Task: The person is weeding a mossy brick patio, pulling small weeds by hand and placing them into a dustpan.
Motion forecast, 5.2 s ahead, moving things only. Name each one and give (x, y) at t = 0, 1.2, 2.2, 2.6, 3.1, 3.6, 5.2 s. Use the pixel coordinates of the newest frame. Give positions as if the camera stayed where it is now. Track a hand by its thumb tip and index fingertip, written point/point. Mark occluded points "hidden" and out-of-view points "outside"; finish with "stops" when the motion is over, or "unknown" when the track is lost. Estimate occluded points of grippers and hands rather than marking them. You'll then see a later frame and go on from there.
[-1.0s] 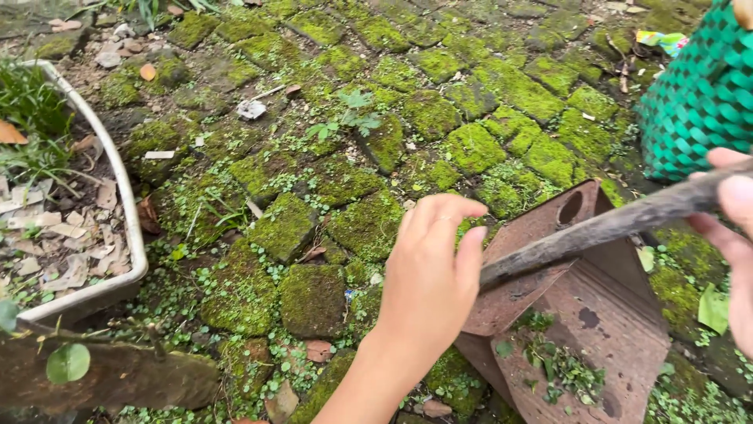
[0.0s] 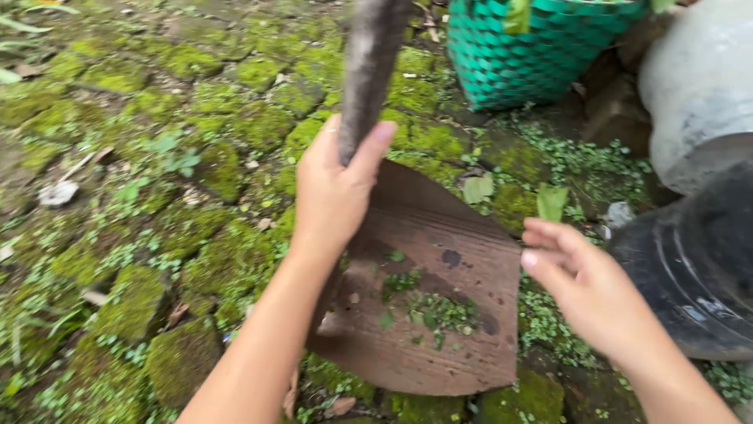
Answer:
brown dustpan with wooden handle: (406, 277) hidden hidden hidden hidden hidden outside

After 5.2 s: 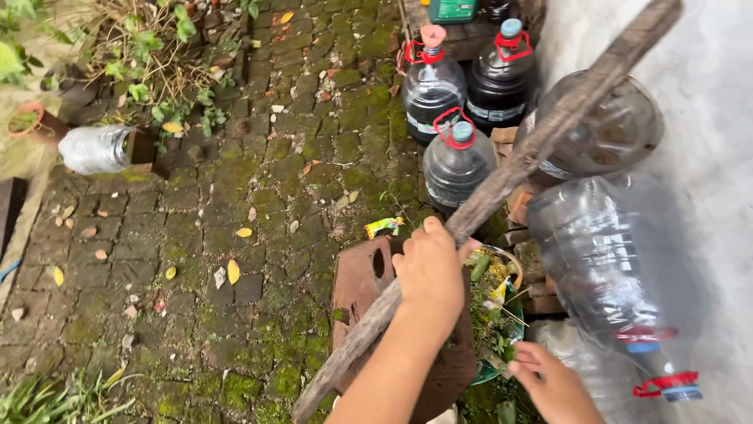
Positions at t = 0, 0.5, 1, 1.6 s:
brown dustpan with wooden handle: (394, 324) (397, 314) (384, 303) (411, 298)
left hand: (474, 244)/(432, 234) (473, 228)/(430, 220) (478, 221)/(435, 217) (475, 210)/(440, 206)

